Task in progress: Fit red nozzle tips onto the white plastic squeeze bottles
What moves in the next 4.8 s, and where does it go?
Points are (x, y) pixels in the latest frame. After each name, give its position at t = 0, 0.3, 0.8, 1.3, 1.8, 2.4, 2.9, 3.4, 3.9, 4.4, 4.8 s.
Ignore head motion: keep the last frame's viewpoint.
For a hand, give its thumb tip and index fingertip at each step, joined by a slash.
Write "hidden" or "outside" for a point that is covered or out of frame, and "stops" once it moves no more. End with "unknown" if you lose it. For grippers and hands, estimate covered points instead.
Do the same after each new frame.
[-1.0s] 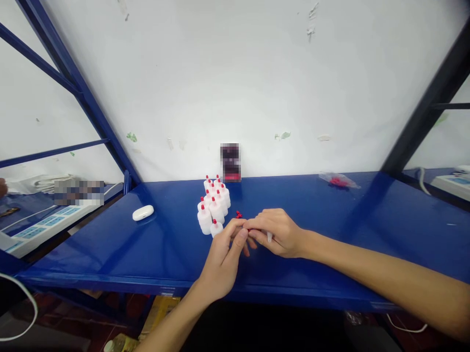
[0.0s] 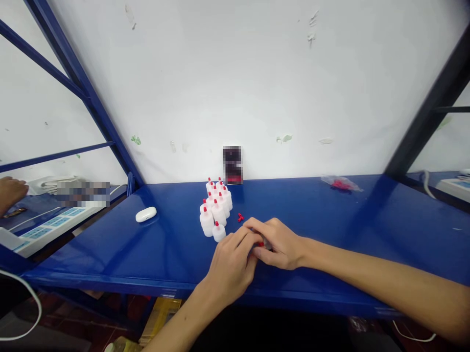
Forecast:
white nozzle cap: (240, 221) (227, 216) (207, 211) hidden hidden hidden hidden hidden hidden hidden hidden
white nozzle cap: hidden hidden hidden (263, 230) (267, 229) (273, 230) (265, 232) (257, 234) (249, 235) (210, 212) hidden
white nozzle cap: hidden hidden hidden hidden hidden hidden hidden hidden (265, 239) (260, 224) (261, 221)
red nozzle tip: (259, 244) (218, 212) (204, 201) hidden hidden hidden hidden hidden hidden hidden hidden
red nozzle tip: (239, 219) (239, 219) (239, 219) (245, 233) (247, 236) hidden hidden hidden (241, 232) (205, 203) hidden
left hand: (255, 248)/(264, 247) (219, 218)/(224, 212) (213, 220)/(216, 212) (231, 248)/(240, 245) (246, 240)/(249, 234) (248, 241)/(262, 233) (255, 248)/(268, 245) (260, 250)/(263, 250) (240, 228)/(242, 234) (215, 213)/(210, 212) (214, 211)/(210, 212)
right hand: (254, 251)/(248, 241) (251, 226)/(245, 220) (249, 223)/(240, 218) (245, 239)/(244, 235) (248, 236)/(245, 238) (257, 250)/(264, 242) (253, 253)/(246, 237) (257, 248)/(243, 239) (253, 251)/(236, 227) (263, 228)/(253, 228) (263, 208)/(265, 211)

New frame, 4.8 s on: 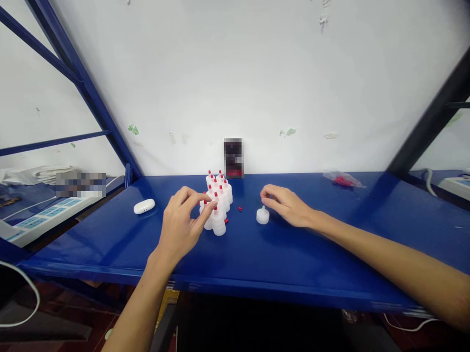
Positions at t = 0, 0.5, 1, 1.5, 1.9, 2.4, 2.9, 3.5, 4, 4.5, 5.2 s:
white nozzle cap: (262, 214) (260, 215) (260, 215) (260, 215) (260, 215) (260, 215) (260, 213) (269, 204) (257, 224) (265, 204) (264, 211)
red nozzle tip: (240, 208) (240, 208) (240, 208) (260, 201) (259, 200) (260, 204) (259, 205) (266, 197) (267, 196) (268, 195) (267, 203)
red nozzle tip: (226, 221) (232, 228) (237, 235) (242, 241) (256, 228) (256, 230) (256, 231) (258, 235) (252, 226) (253, 219) (255, 223)
left hand: (214, 204)/(211, 205) (225, 237)/(225, 218) (221, 240)/(226, 232) (238, 239)/(240, 243) (252, 230)/(259, 229) (254, 234)/(261, 230) (254, 235)/(259, 233) (256, 237)/(260, 237) (252, 231)/(258, 229) (256, 220)/(258, 218) (256, 223)/(259, 229)
right hand: (264, 201)/(266, 205) (266, 195)/(269, 203) (257, 209)/(237, 207) (262, 201)/(258, 203) (261, 200)/(257, 203) (258, 206)/(257, 206) (262, 207)/(257, 208) (267, 197)/(274, 203) (253, 214)/(266, 222) (267, 192)/(279, 203) (264, 200)/(275, 210)

